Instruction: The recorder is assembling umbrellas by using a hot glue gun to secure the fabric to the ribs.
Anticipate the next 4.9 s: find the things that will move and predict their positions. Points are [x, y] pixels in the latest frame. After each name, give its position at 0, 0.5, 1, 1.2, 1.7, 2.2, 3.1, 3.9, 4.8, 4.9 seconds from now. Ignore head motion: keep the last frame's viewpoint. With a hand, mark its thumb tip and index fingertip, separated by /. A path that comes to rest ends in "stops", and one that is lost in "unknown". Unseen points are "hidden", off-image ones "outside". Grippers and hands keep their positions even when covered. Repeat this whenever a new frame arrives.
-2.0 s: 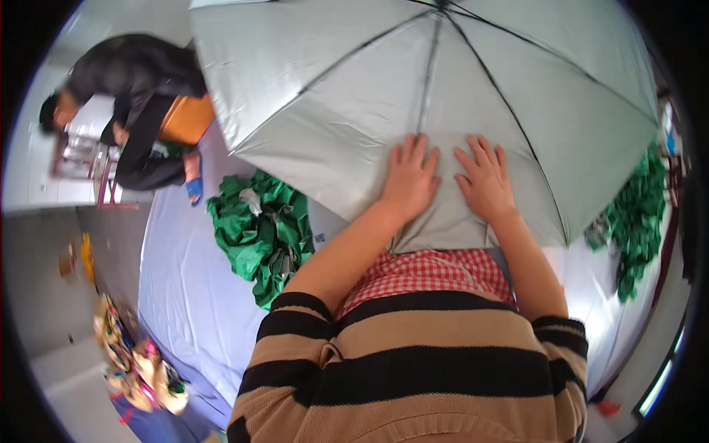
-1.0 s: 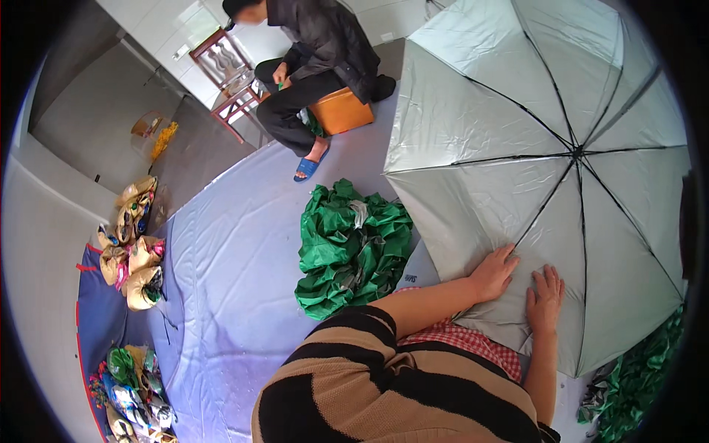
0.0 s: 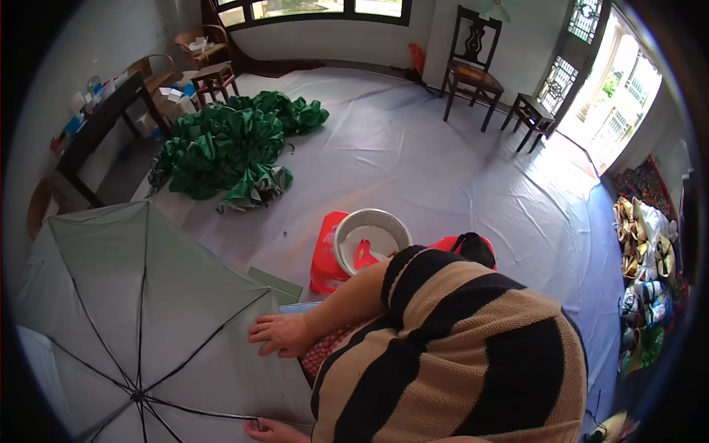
open silver-gray umbrella: [144, 349] [138, 363] [138, 369] [138, 371] stops

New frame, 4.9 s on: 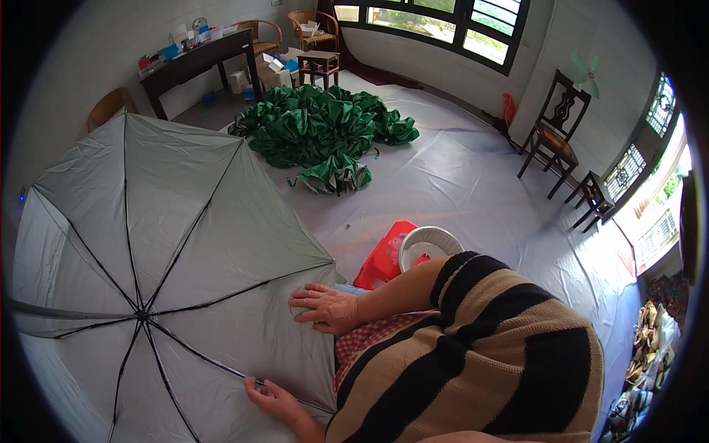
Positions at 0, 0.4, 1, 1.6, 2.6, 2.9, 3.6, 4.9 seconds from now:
open silver-gray umbrella: [155, 292] [155, 292] [160, 313] [175, 324] [217, 357] [224, 363] [233, 368] [241, 374]
red gun tool with white trigger: [421, 259] [421, 259] [421, 259] [421, 259] [414, 244] [253, 326] [220, 332] [219, 330]
left hand: [262, 386]/[245, 381] [263, 386]/[248, 381] [264, 383]/[250, 379] [255, 379]/[240, 376] [246, 353]/[229, 357] [219, 347]/[205, 346] [222, 355]/[207, 351] [224, 357]/[214, 355]
right hand: [318, 328]/[300, 321] [319, 328]/[300, 321] [320, 326]/[299, 319] [399, 239]/[401, 243] [409, 246]/[402, 250] [253, 330]/[255, 333] [214, 342]/[219, 345] [208, 334]/[217, 342]

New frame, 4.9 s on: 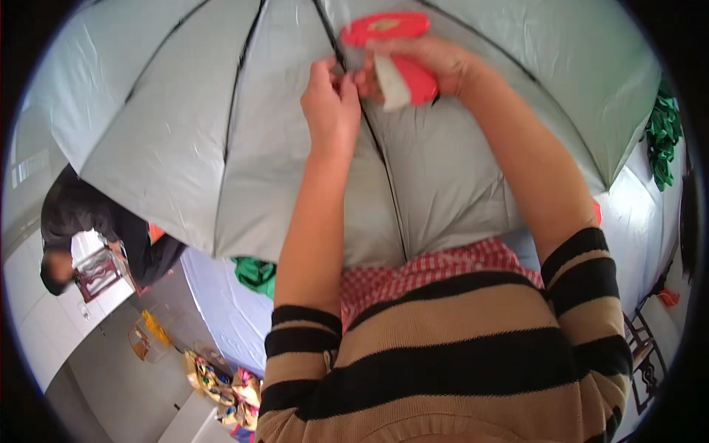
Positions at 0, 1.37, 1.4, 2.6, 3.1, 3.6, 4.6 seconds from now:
open silver-gray umbrella: [349, 116] [356, 152] [356, 153] [355, 155] [355, 152] [348, 115] [351, 98]
red gun tool with white trigger: [393, 55] [425, 180] [426, 180] [428, 187] [425, 184] [441, 164] [397, 58]
left hand: [351, 79]/[339, 66] [372, 155]/[370, 151] [372, 155]/[370, 151] [365, 156]/[365, 152] [370, 157]/[370, 152] [332, 157]/[311, 140] [360, 80]/[341, 54]
right hand: [368, 43]/[367, 61] [400, 171]/[398, 167] [401, 172]/[398, 168] [411, 177]/[401, 183] [403, 179]/[396, 182] [411, 157]/[410, 159] [372, 60]/[371, 62]

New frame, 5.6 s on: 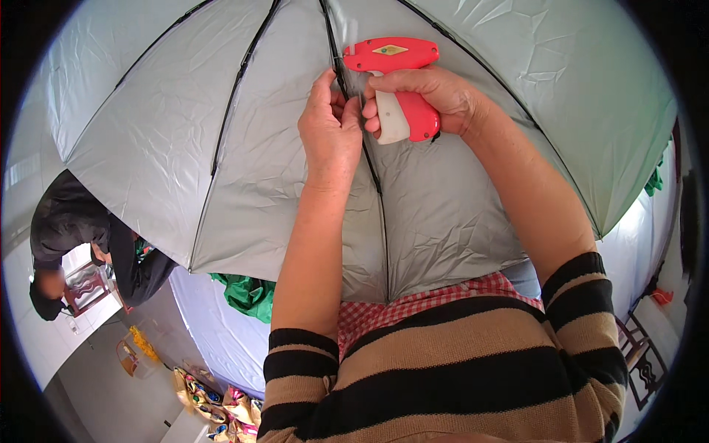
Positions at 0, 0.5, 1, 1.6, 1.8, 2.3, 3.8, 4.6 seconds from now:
open silver-gray umbrella: [349, 122] [349, 158] [352, 167] [354, 177] [354, 176] [350, 173] [359, 119] [360, 122]
red gun tool with white trigger: [398, 82] [417, 98] [423, 224] [409, 209] [409, 211] [405, 208] [419, 83] [411, 77]
left hand: [353, 102]/[335, 73] [354, 118]/[336, 107] [361, 174]/[351, 174] [359, 185]/[352, 180] [356, 184]/[349, 179] [356, 187]/[351, 180] [368, 102]/[349, 70] [367, 103]/[348, 73]
right hand: [373, 78]/[368, 93] [389, 68]/[380, 85] [402, 220]/[395, 219] [388, 210]/[380, 206] [390, 209]/[379, 214] [381, 208]/[377, 211] [391, 82]/[386, 86] [383, 73]/[381, 82]

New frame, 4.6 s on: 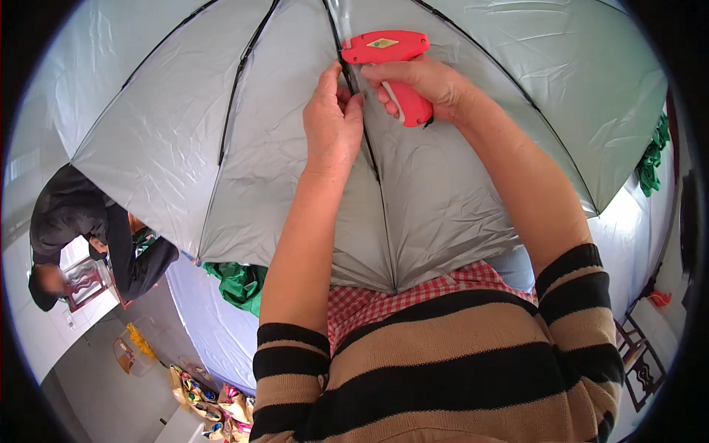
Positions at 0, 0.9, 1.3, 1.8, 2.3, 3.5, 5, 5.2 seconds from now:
open silver-gray umbrella: [349, 116] [348, 160] [351, 165] [348, 167] [350, 161] [333, 107] [335, 117] [336, 138]
red gun tool with white trigger: [395, 72] [412, 192] [410, 200] [411, 201] [409, 197] [391, 75] [387, 72] [400, 75]
left hand: [356, 98]/[338, 70] [364, 173]/[359, 169] [363, 176]/[360, 172] [357, 177]/[353, 172] [360, 178]/[358, 174] [338, 99]/[324, 72] [347, 96]/[336, 69] [349, 111]/[334, 91]
right hand: [368, 69]/[368, 78] [392, 189]/[387, 186] [389, 198]/[384, 196] [395, 200]/[387, 207] [385, 199]/[380, 203] [361, 73]/[359, 74] [361, 74]/[364, 83] [375, 56]/[371, 73]

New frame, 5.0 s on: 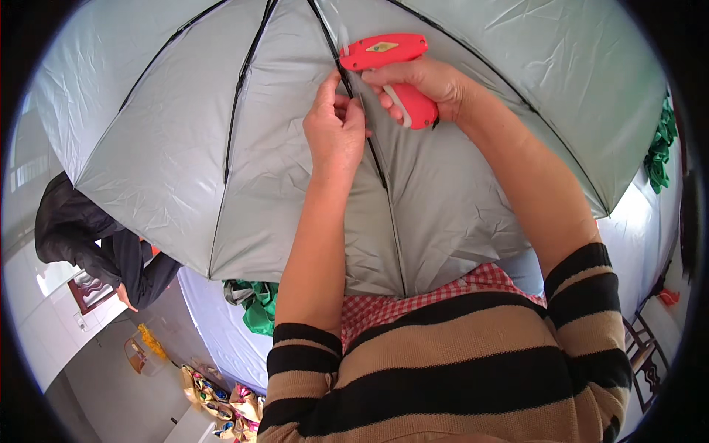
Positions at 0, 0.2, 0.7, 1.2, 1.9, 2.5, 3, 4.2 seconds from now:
open silver-gray umbrella: [343, 122] [345, 144] [351, 166] [356, 175] [353, 177] [346, 127] [348, 114] [352, 126]
red gun tool with white trigger: [395, 75] [410, 79] [426, 215] [422, 205] [421, 208] [461, 172] [407, 99] [407, 84]
left hand: [355, 100]/[342, 72] [357, 116]/[342, 95] [368, 174]/[362, 172] [372, 183]/[367, 177] [368, 184]/[364, 179] [292, 190]/[264, 172] [354, 91]/[335, 67] [359, 102]/[346, 76]
right hand: [369, 78]/[372, 87] [383, 59]/[379, 77] [407, 214]/[399, 208] [400, 201]/[395, 209] [402, 207]/[397, 216] [430, 178]/[423, 178] [380, 98]/[378, 100] [382, 81]/[379, 94]

